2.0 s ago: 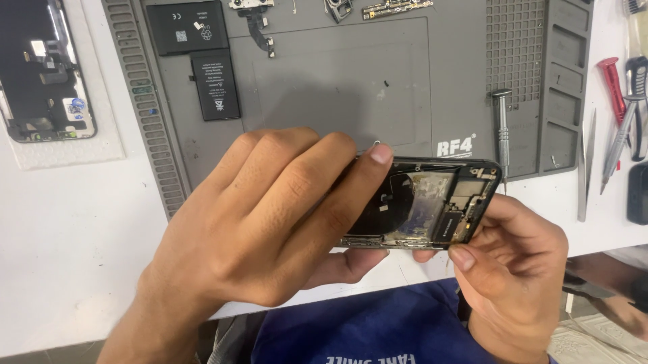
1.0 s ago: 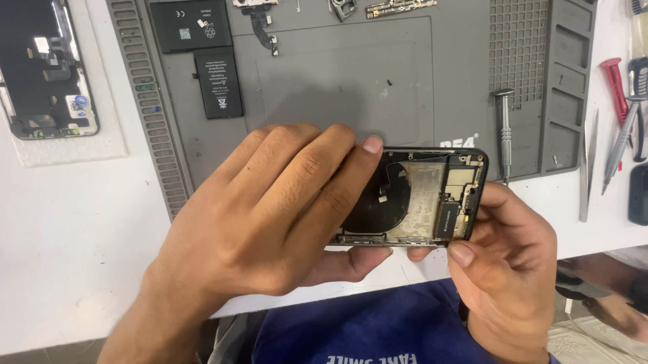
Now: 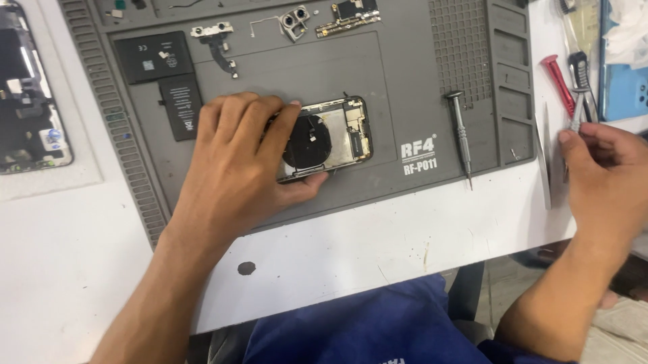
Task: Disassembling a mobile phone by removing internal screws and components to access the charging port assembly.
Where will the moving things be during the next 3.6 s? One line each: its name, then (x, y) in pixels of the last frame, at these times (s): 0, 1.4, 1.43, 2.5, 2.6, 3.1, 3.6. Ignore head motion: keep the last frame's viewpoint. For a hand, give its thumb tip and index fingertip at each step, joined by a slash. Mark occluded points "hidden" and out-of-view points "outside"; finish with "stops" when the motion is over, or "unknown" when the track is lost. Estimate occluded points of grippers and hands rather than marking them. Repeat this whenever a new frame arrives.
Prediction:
opened phone housing: (307, 140) (323, 136) (323, 136) (329, 138) (333, 138) (313, 123) (327, 138)
silver precision screwdriver: (576, 119) (397, 150) (397, 150) (385, 170) (388, 175) (384, 143) (375, 137)
left hand: (322, 167)/(293, 107) (323, 167)/(292, 106) (323, 167)/(291, 106) (328, 173)/(296, 109) (329, 174)/(294, 110) (316, 160)/(282, 99) (311, 154)/(311, 152)
right hand: (570, 131)/(584, 126) (397, 156)/(438, 126) (396, 157)/(437, 127) (376, 184)/(409, 159) (375, 179)/(412, 161) (377, 146)/(395, 134) (368, 149)/(367, 114)

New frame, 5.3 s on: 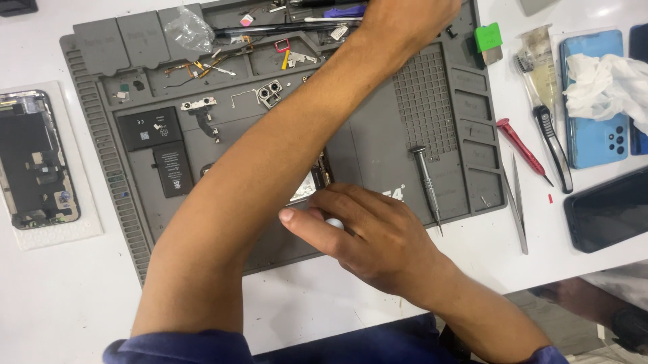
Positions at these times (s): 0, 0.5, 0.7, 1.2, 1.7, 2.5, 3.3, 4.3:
opened phone housing: (309, 182) (309, 182) (309, 182) (295, 181) (306, 183) (251, 176) stops
silver precision screwdriver: (330, 219) (331, 216) (329, 218) (342, 213) (330, 213) (355, 216) (373, 216) (361, 218)
right hand: (313, 203)/(292, 211) (311, 200)/(292, 205) (336, 197)/(291, 209) (327, 216)/(322, 195) (332, 207)/(337, 203) (382, 200)/(378, 208) (403, 202)/(416, 234) (382, 200)/(386, 221)

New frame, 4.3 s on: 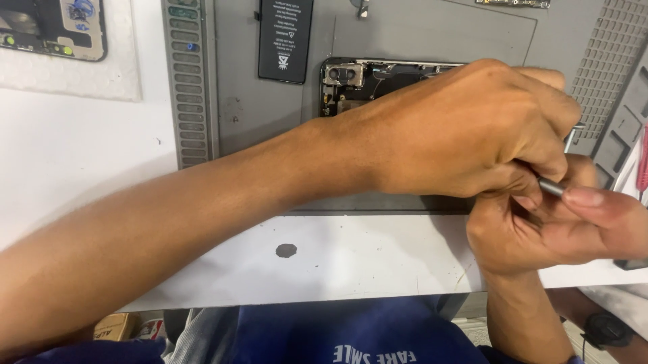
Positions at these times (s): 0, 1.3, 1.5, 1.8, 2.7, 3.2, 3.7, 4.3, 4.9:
silver precision screwdriver: (545, 185) (547, 189) (546, 190) (545, 186) (547, 189) (546, 189) (553, 196) (546, 194) (549, 192)
left hand: (535, 192)/(504, 194) (518, 183)/(496, 162) (509, 180)/(495, 167) (505, 184)/(494, 153) (502, 169)/(498, 164) (523, 180)/(494, 180) (520, 176)/(498, 166) (526, 180)/(503, 165) (500, 171)/(502, 157)
right hand: (528, 167)/(565, 197) (531, 178)/(559, 205) (524, 171)/(554, 207) (518, 164)/(535, 182) (525, 173)/(566, 203) (520, 172)/(556, 200) (528, 198)/(574, 191) (530, 173)/(565, 206) (522, 168)/(588, 184)

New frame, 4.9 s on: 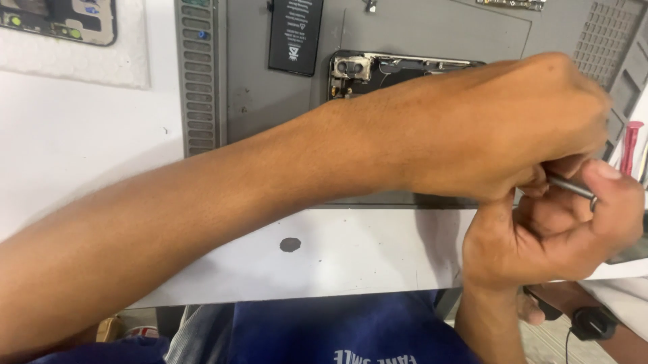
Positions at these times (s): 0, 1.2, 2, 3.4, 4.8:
silver precision screwdriver: (559, 182) (554, 182) hidden (561, 184) (548, 154)
left hand: (511, 163)/(518, 146) (522, 164)/(514, 148) (551, 180)/(527, 173) (522, 164)/(520, 152) (474, 149)/(451, 164)
right hand: (529, 162)/(595, 175) (534, 164)/(582, 181) (532, 173)/(551, 207) (538, 172)/(578, 176) (513, 143)/(515, 154)

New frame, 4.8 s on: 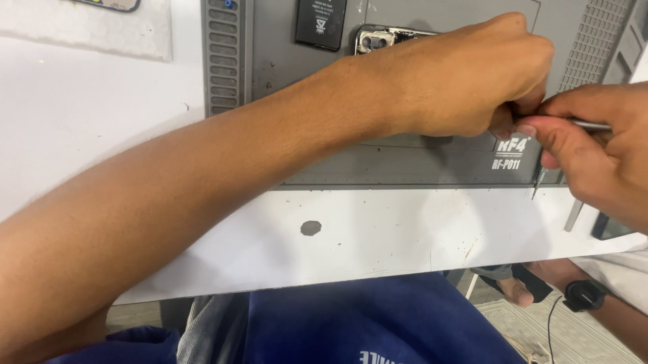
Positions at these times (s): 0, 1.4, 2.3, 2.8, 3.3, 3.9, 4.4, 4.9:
opened phone housing: (403, 37) (434, 90) (435, 90) (436, 89) (434, 91) (436, 89) stops
silver precision screwdriver: (567, 123) (515, 136) (522, 139) (524, 138) (500, 137) (504, 136) (500, 129) (509, 137)
left hand: (498, 121)/(477, 136) (416, 132)/(458, 23) (412, 135)/(456, 28) (413, 133)/(457, 26) (413, 130)/(459, 26) (416, 132)/(457, 28) (416, 126)/(460, 25) (413, 117)/(458, 26)
right hand: (526, 118)/(526, 130) (504, 137)/(544, 170) (508, 135)/(532, 164) (503, 139)/(547, 165) (510, 184)/(521, 165) (526, 144)/(541, 168) (497, 163)/(532, 137) (551, 155)/(521, 142)

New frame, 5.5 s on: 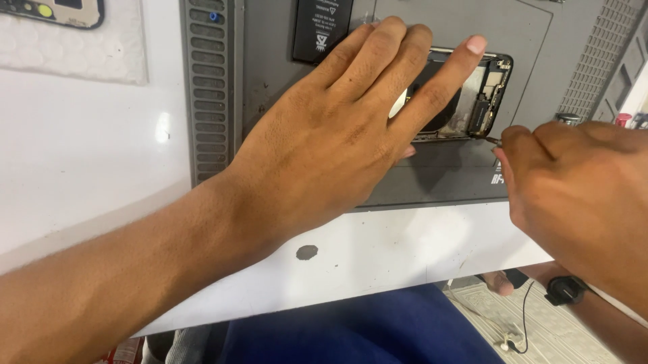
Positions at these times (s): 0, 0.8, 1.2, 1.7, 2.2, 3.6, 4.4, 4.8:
silver precision screwdriver: (498, 143) (510, 146) (496, 142) (517, 146) (492, 143) (506, 151) (506, 148) (498, 147)
left hand: (408, 135)/(472, 43) (399, 108)/(471, 48) (399, 104)/(472, 47) (399, 100)/(471, 46) (401, 105)/(469, 48) (395, 110)/(466, 51) stops
right hand: (502, 149)/(533, 167) (512, 150)/(524, 171) (544, 173)/(512, 124) (513, 153)/(560, 181) (545, 157)/(541, 149) (504, 162)/(550, 185) (505, 155)/(553, 181) (520, 139)/(541, 169)

